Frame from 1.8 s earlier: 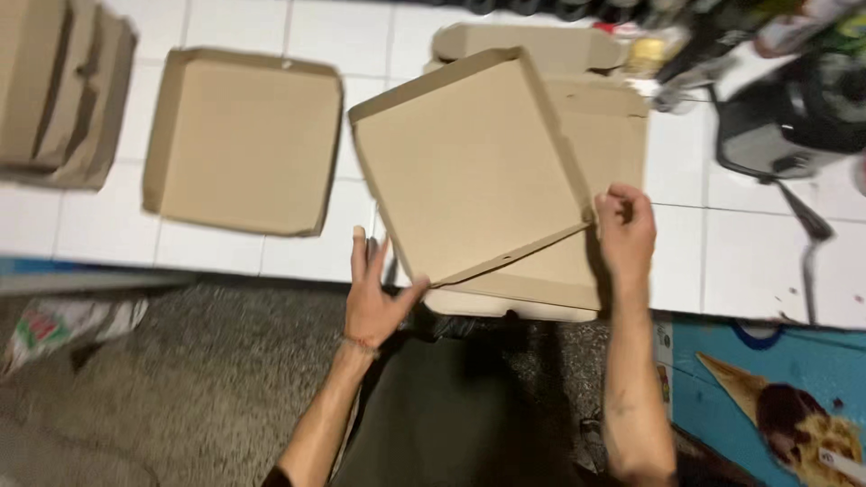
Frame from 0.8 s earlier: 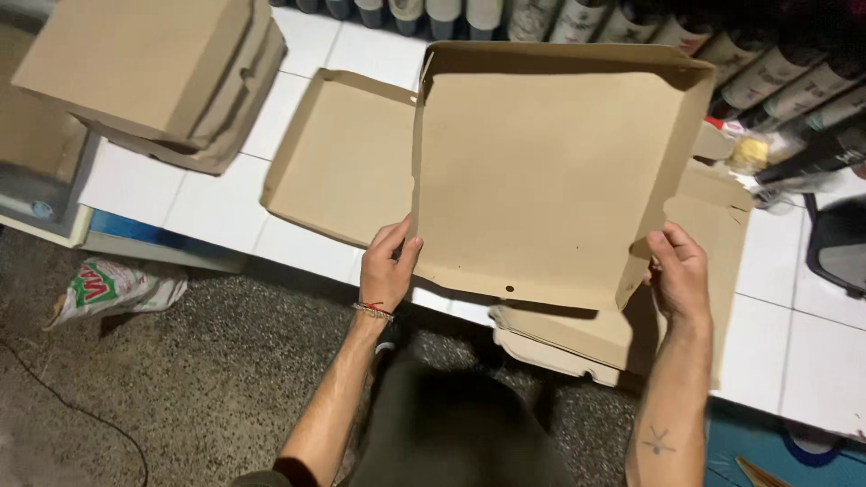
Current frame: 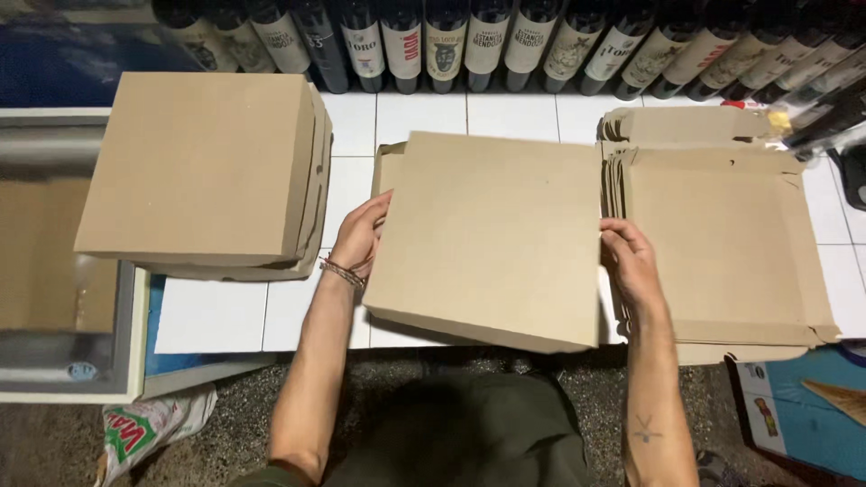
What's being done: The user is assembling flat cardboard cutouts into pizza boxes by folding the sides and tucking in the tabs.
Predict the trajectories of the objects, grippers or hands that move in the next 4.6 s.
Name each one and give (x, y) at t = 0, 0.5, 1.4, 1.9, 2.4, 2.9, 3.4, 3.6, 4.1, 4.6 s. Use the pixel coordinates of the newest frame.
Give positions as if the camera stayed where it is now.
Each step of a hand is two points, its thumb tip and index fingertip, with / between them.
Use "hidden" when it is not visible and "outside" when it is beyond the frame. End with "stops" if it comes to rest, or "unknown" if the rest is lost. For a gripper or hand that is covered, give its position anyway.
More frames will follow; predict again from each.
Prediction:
cardboard pizza box lid: (487, 237) (467, 204) (457, 224) (467, 225) (479, 217) (488, 215) (482, 220) (481, 221) (479, 255) (483, 264)
left hand: (383, 206)/(392, 194) (386, 190)/(374, 177) (380, 266)/(370, 274) (386, 276)/(378, 280) (400, 270)/(384, 271) (410, 271)/(393, 268) (409, 283)/(390, 262) (419, 267)/(404, 242) (416, 254)/(395, 236) (420, 250)/(403, 239)
right hand: (609, 235)/(605, 226) (548, 227)/(564, 214) (532, 261)/(540, 278) (541, 281)/(547, 296) (554, 288)/(557, 296) (563, 293)/(560, 301) (546, 295)/(569, 297) (544, 288)/(565, 262) (555, 270)/(575, 261) (540, 258)/(565, 256)

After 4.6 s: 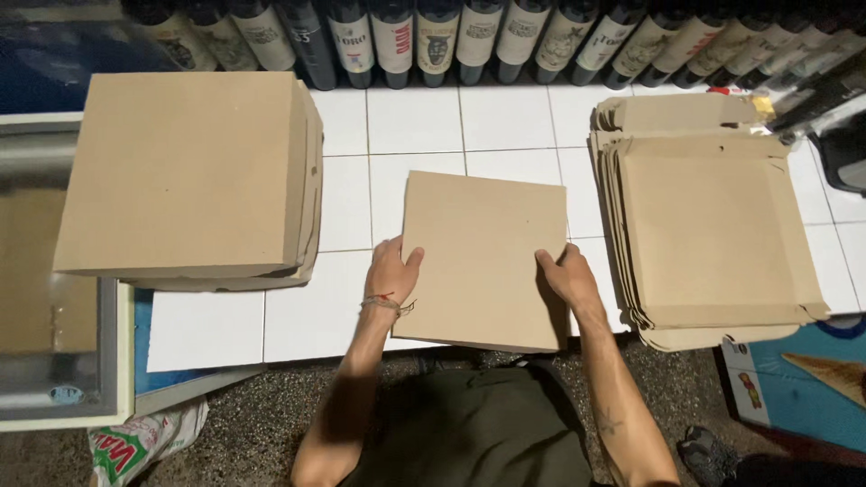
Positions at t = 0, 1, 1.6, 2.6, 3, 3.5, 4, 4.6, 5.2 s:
cardboard pizza box lid: (483, 260) (502, 256) (524, 227) (302, 181) (205, 159) (172, 162) stops
cardboard pizza box base: (714, 233) (714, 233) (714, 233) (714, 233) (714, 233) (714, 233) (714, 233) (714, 233) (857, 205)
left hand: (420, 250)/(401, 238) (434, 284)/(409, 286) (474, 306)/(458, 315) (65, 314)/(67, 276) (114, 375)/(140, 351) (221, 387)/(243, 376) (403, 358)/(413, 356) (609, 316)/(590, 313) (616, 291)/(596, 293)
right hand: (542, 251)/(564, 248) (580, 218)/(574, 218) (601, 216)/(579, 228) (406, 180)/(410, 180) (247, 153)/(275, 152) (340, 254)/(358, 233) (544, 310)/(538, 295) (641, 306)/(637, 294) (662, 301)/(665, 301)

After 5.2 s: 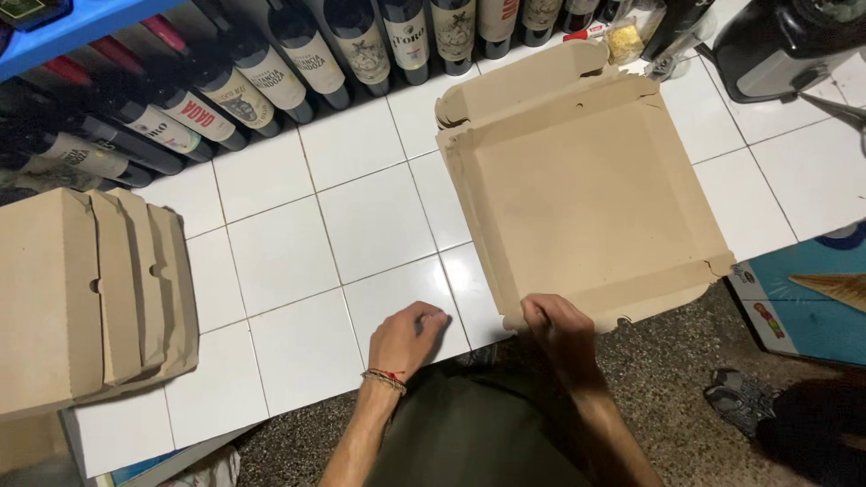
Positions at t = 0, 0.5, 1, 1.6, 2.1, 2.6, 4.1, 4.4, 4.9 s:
cardboard pizza box base: (585, 200) (587, 205) (575, 207) (456, 245) (354, 272) (356, 262) (340, 244) stops
left hand: (445, 319)/(441, 319) (410, 358)/(409, 351) (354, 402)/(363, 388) (311, 421)/(322, 408) (308, 399)/(312, 378) (335, 374)/(331, 372) (326, 342)/(328, 343) (332, 343)/(333, 344) (329, 352)/(331, 347)
right hand: (520, 306)/(524, 305) (494, 307)/(510, 295) (507, 297)/(513, 293) (392, 336)/(390, 328) (324, 390)/(324, 384) (346, 405)/(346, 372) (334, 368)/(330, 362) (332, 369)/(330, 366) (333, 361)/(334, 353)

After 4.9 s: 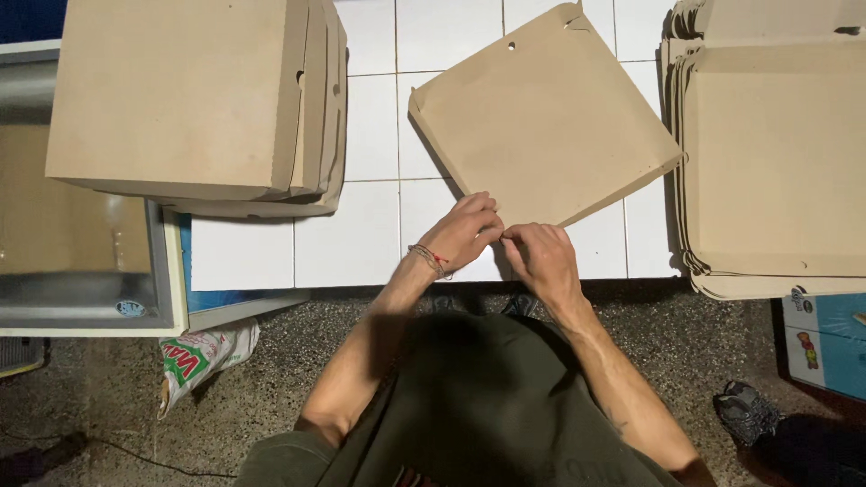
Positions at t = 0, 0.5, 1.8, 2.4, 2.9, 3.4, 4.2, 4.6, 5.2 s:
cardboard pizza box base: (544, 124) (527, 138) (542, 149) (548, 146) (545, 148) (544, 147) (534, 164) (530, 153) (499, 154)
left hand: (499, 234)/(497, 231) (461, 239)/(464, 235) (542, 267)/(530, 262) (553, 264)/(543, 262) (550, 268)/(541, 268) (546, 260)/(541, 261) (493, 281)/(500, 280) (450, 216)/(452, 214) (513, 268)/(507, 263)
right hand: (504, 244)/(506, 236) (539, 244)/(539, 238) (566, 280)/(568, 276) (577, 273)/(581, 274) (572, 274)/(578, 276) (567, 271)/(567, 268) (594, 228)/(617, 224) (634, 217)/(656, 206) (564, 269)/(548, 255)

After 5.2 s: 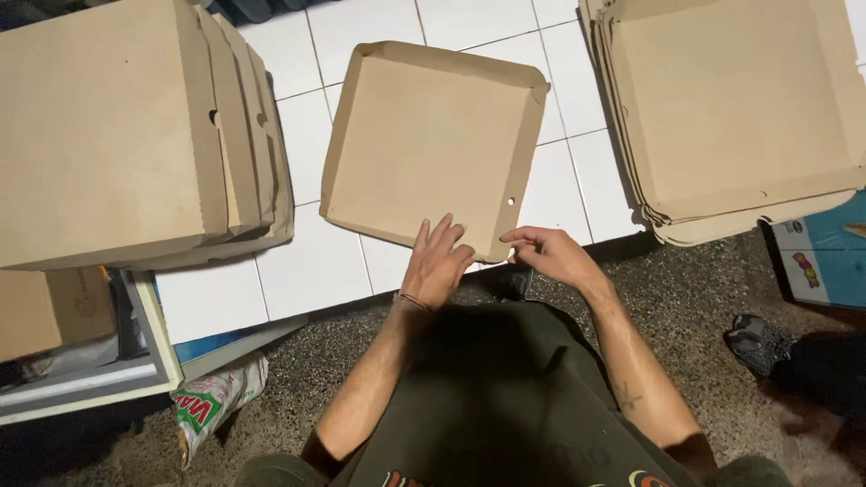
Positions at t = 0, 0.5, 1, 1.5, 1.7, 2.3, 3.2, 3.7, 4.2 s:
cardboard pizza box base: (436, 149) (425, 140) (428, 134) (426, 137) (420, 131) (451, 128) (449, 123) (448, 128) (442, 153)
left hand: (476, 258)/(470, 255) (463, 241)/(451, 242) (475, 229)/(465, 232) (472, 233)/(463, 236) (469, 235)/(464, 238) (429, 250)/(438, 252) (504, 222)/(493, 221) (506, 224)/(496, 224) (497, 253)/(491, 246)
right hand: (522, 250)/(505, 239) (491, 256)/(489, 251) (485, 241)/(487, 237) (466, 252)/(464, 251) (468, 244)/(468, 235) (475, 224)/(476, 219) (530, 225)/(533, 220) (518, 232)/(514, 227) (522, 212)/(537, 195)

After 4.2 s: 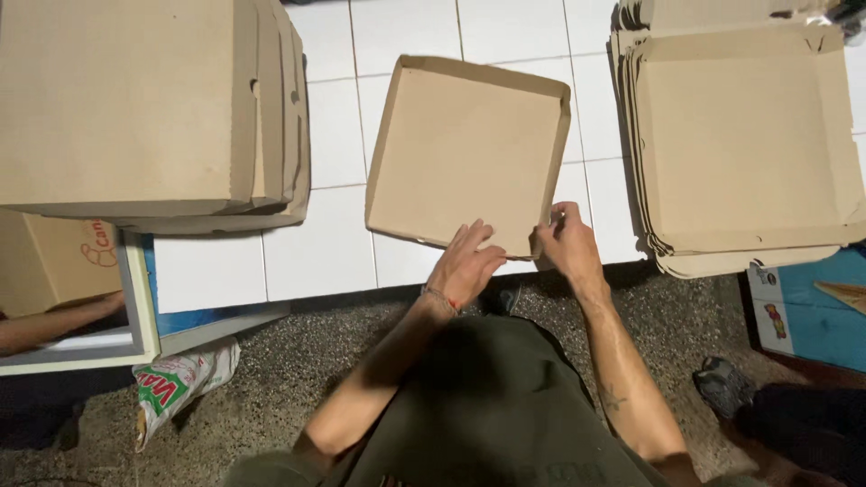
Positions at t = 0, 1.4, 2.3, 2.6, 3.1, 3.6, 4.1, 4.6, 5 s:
cardboard pizza box base: (468, 157) (531, 135) (533, 138) (516, 141) (486, 151) (422, 183) stops
cardboard pizza box lid cutout: (747, 138) (780, 131) (761, 144) (821, 143) (770, 113) (518, 123) (469, 140) (469, 138) (463, 128)
left hand: (508, 262)/(502, 254) (610, 239)/(613, 226) (603, 241)/(600, 232) (510, 215)/(500, 209) (414, 218)/(410, 222) (416, 246)/(409, 233) (390, 247)/(399, 227) (406, 244)/(409, 232) (415, 241)/(420, 231)
right hand: (539, 225)/(554, 210) (831, 196)/outside outside outside (862, 214)/outside (615, 178)/(627, 162) (563, 181)/(582, 156) (451, 266)/(448, 254) (463, 234)/(462, 237)

